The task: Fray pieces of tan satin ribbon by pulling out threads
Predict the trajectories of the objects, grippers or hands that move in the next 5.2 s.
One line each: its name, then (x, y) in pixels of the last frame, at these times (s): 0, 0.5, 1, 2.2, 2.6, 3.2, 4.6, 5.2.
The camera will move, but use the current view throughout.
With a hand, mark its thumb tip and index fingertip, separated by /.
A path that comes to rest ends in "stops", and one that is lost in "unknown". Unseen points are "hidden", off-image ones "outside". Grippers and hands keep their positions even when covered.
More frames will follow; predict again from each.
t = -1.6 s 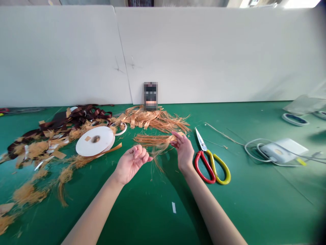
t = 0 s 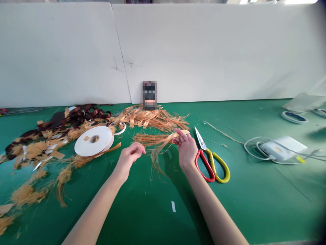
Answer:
scissors with red and yellow handles: (207, 156) (207, 156) (207, 156) (209, 157) (202, 160) (190, 166) (194, 169) (186, 170)
frayed tan ribbon piece: (166, 141) (164, 141) (164, 141) (158, 155) stops
left hand: (144, 149)/(143, 156) (129, 144)/(121, 144) (145, 153)/(144, 161) (118, 158)/(121, 161) (121, 155)/(124, 158) (131, 146)/(135, 150) (134, 140)/(137, 144) (138, 146)/(141, 151)
right hand: (188, 134)/(178, 130) (187, 134)/(177, 130) (186, 134)/(176, 130) (208, 163)/(215, 170) unknown

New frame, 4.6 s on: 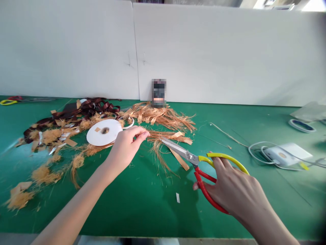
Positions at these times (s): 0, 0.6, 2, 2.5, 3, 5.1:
scissors with red and yellow handles: (201, 165) (194, 164) (216, 155) stops
frayed tan ribbon piece: (173, 152) (173, 152) (173, 152) (172, 170) (166, 138) (154, 151)
left hand: (148, 132)/(149, 137) (152, 138)/(153, 143) (119, 142)/(121, 131) (173, 175)/(177, 172) (123, 133)/(127, 133) (174, 162)/(175, 155)
right hand: (194, 177)/(211, 166) (189, 177)/(205, 161) (195, 157)/(200, 157) (181, 171)/(178, 176) (208, 147)/(206, 148) (209, 156)/(217, 160)

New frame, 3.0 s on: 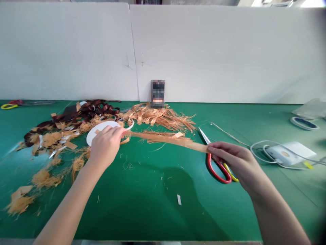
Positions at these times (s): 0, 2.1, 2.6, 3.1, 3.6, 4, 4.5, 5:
scissors with red and yellow handles: (216, 157) (215, 156) (212, 170) (207, 189) (201, 180) (201, 182) (201, 183) (207, 190)
frayed tan ribbon piece: (166, 140) (155, 152) (155, 152) (155, 152) (155, 152) (155, 154) stops
left hand: (122, 135)/(127, 135) (174, 163)/(175, 156) (174, 164)/(173, 153) (173, 163)/(173, 152) (174, 165)/(174, 153) (174, 166)/(175, 155) (171, 165)/(173, 157) (172, 163)/(174, 153)
right hand: (208, 147)/(206, 149) (210, 156)/(219, 160) unknown

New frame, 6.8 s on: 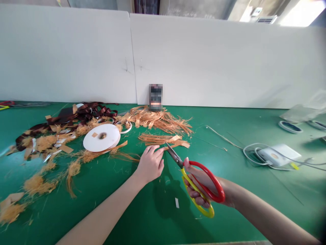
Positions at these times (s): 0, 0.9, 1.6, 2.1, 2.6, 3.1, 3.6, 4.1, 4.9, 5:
scissors with red and yellow handles: (189, 172) (189, 177) (194, 170) (185, 160) (185, 159) (192, 151) (205, 145) (211, 147) stops
frayed tan ribbon piece: (143, 158) (143, 158) (141, 155) (139, 155) (143, 157) (151, 159) (152, 164) (152, 164) (157, 155) (158, 154)
small tan ribbon offcut: hidden hidden hidden hidden (159, 137) (148, 145) hidden hidden (108, 132) (108, 132)
left hand: (164, 160)/(167, 151) (163, 160)/(168, 153) (160, 157)/(165, 152) (152, 141)/(151, 140) (158, 143)/(158, 145) (168, 161)/(168, 164) (149, 147)/(145, 146) (118, 134)/(120, 129) (178, 144)/(175, 142) (177, 139)/(174, 136)
right hand: (183, 159)/(188, 186) (182, 165)/(186, 191) (185, 164)/(195, 181) (185, 156)/(187, 171) (190, 152)/(186, 170) (195, 143)/(189, 160) (202, 150)/(207, 155) (206, 150)/(213, 156) (207, 151)/(215, 152) (208, 150)/(214, 150)

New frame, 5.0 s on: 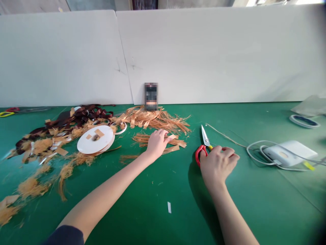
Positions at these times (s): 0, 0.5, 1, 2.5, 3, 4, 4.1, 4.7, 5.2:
frayed tan ribbon piece: (152, 155) (156, 154) (156, 154) (159, 144) hidden hidden hidden hidden hidden
bundle of frayed tan ribbons: (148, 140) (160, 139) (158, 140) (162, 143) stops
clump of loose tan threads: (81, 159) (81, 159) (81, 159) (81, 159) (81, 159) (81, 159) (83, 159) (95, 160) (56, 150)
left hand: (172, 139)/(169, 136) (167, 135)/(168, 130) (143, 118)/(148, 112) (158, 142)/(157, 143) (174, 154)/(170, 138) (113, 158)/(111, 150) (103, 154)/(78, 148) (95, 163)/(101, 163) (83, 144)/(87, 138)
right hand: (205, 149)/(212, 149) (179, 150)/(178, 143) (179, 149)/(178, 144) (178, 149)/(176, 146) (174, 151)/(174, 142) (175, 150)/(177, 141) stops

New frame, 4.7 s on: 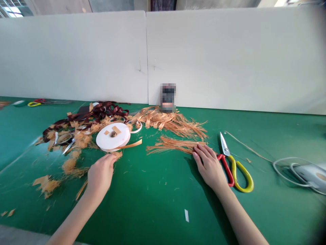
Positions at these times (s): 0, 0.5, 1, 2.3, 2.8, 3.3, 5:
white spool of tan ribbon: (113, 136) (113, 136) (113, 136) (114, 136) hidden hidden (122, 141)
small tan ribbon offcut: (116, 130) (116, 130) (116, 130) (112, 130) hidden hidden (117, 144)
clump of loose tan threads: (113, 157) (83, 144) (85, 142) stops
left hand: (113, 160)/(117, 160) (104, 140)/(107, 134) (121, 161)/(134, 160) (119, 145)/(130, 136) unknown
right hand: (194, 155)/(194, 147) (193, 155)/(197, 147) (174, 165)/(179, 150) (148, 179)/(143, 180) (126, 200)/(125, 201) (188, 173)/(184, 180) unknown

